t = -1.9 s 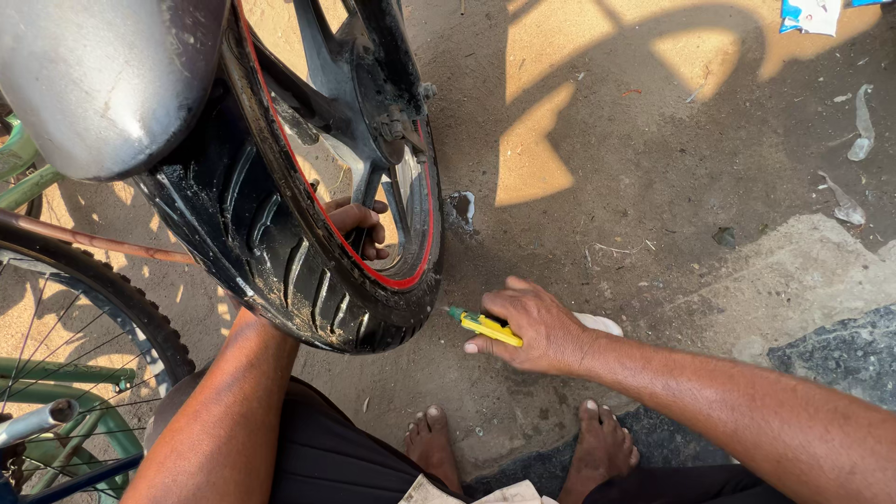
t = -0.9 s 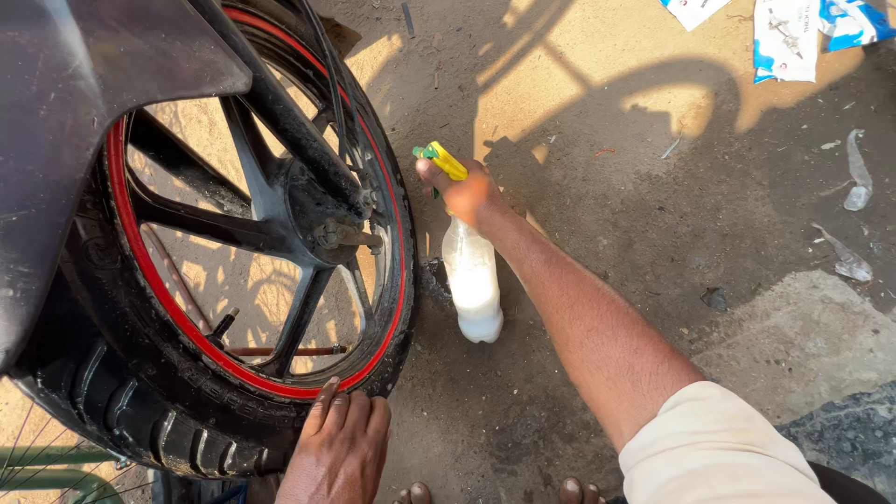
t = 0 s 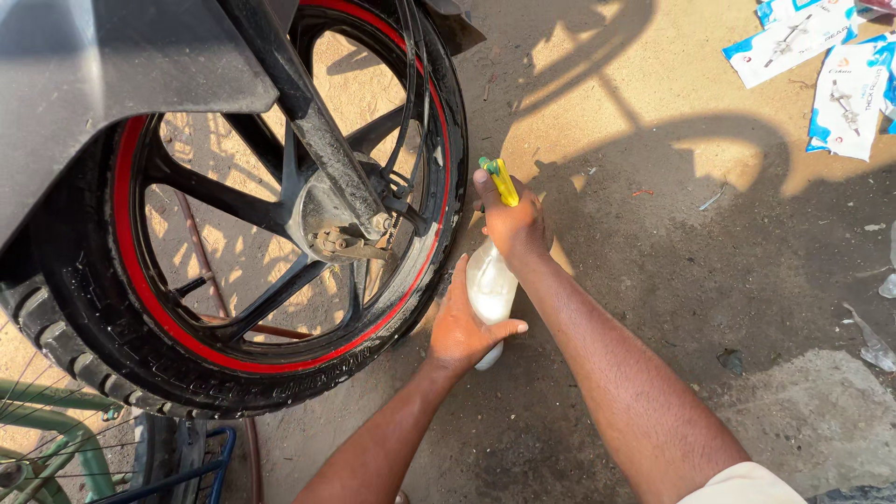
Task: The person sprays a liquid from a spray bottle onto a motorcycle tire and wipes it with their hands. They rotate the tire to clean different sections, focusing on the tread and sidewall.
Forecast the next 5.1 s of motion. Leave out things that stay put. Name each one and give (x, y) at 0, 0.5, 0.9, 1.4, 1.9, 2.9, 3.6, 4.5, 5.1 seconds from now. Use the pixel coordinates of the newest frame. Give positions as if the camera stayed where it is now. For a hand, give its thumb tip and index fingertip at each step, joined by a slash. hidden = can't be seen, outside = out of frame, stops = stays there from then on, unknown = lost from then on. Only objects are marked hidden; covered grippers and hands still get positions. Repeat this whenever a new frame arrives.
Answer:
spray bottle with yellow and green trigger: (491, 277) (491, 240) (486, 200) (488, 212) (487, 256) (485, 324) (462, 380) (434, 432) (445, 429)
left hand: (519, 329)/(460, 257) (513, 273)/(476, 234) (510, 233)/(467, 194) (513, 244)/(467, 208) (507, 286)/(462, 255) (502, 352)/(459, 315) (471, 418)/(430, 365) (455, 465)/(411, 435) (467, 467)/(425, 435)
right hand: (476, 175)/(482, 200) (478, 145)/(489, 171) (466, 101)/(474, 128) (465, 111)/(468, 133) (469, 164)/(474, 188) (467, 230)/(472, 250) (456, 276)/(459, 295) (399, 333)/(409, 349) (404, 331)/(415, 346)

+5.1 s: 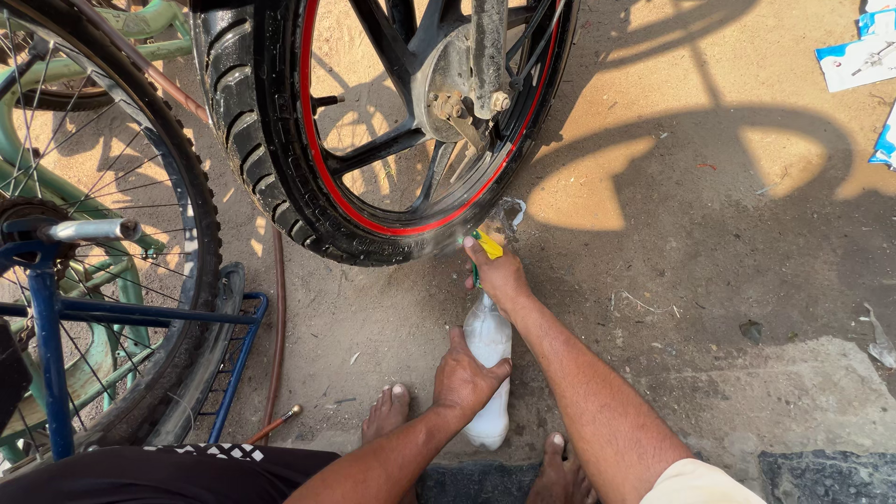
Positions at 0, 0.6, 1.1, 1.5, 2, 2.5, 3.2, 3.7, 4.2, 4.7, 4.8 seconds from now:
spray bottle with yellow and green trigger: (487, 336) (523, 318) (573, 265) (707, 188) outside outside outside outside outside stops
black motorcycle wheel with red rim stripe: (399, 84) (399, 84) (399, 84) (399, 84) (399, 84) (390, 78) (418, 114) (427, 114) (441, 129) (509, 160) (521, 166)
left hand: (507, 369)/(466, 339) (521, 351)/(479, 301) (555, 305)/(525, 254) (566, 252)/(540, 202) (243, 134)/(151, 83) (311, 167)/(255, 124) (419, 195)/(314, 151) (248, 97)/(321, 118) (327, 99)/(408, 102) (433, 124)/(503, 121) (456, 120)/(487, 128)
right hand: (465, 242)/(466, 261) (518, 220)/(508, 240) (564, 178)/(558, 193) (670, 92)/(667, 103) outside outside outside outside (875, 308)/outside (477, 292)/(588, 164) (476, 283)/(595, 176)

